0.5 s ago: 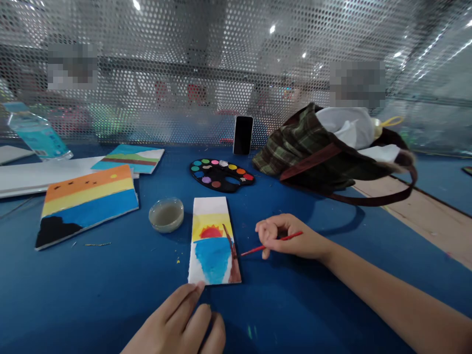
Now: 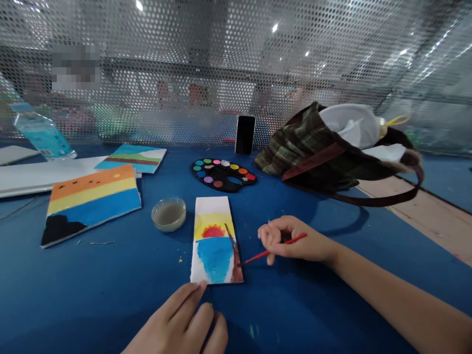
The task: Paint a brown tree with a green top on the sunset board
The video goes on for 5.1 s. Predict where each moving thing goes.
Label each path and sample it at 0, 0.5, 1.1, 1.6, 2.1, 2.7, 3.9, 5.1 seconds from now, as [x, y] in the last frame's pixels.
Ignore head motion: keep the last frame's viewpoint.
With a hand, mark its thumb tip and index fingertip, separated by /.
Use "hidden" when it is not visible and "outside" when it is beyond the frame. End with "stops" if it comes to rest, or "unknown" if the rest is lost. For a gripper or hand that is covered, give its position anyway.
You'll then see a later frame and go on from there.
red paintbrush: [272, 251] [273, 252] [270, 258] [270, 250] [269, 241] [269, 243] [268, 240] [269, 236]
right hand: [268, 250]/[285, 250] [267, 252]/[285, 252] [265, 258]/[282, 261] [266, 250]/[283, 250] [264, 240]/[279, 241] [265, 242]/[280, 243] [264, 238]/[278, 240] [265, 234]/[278, 236]

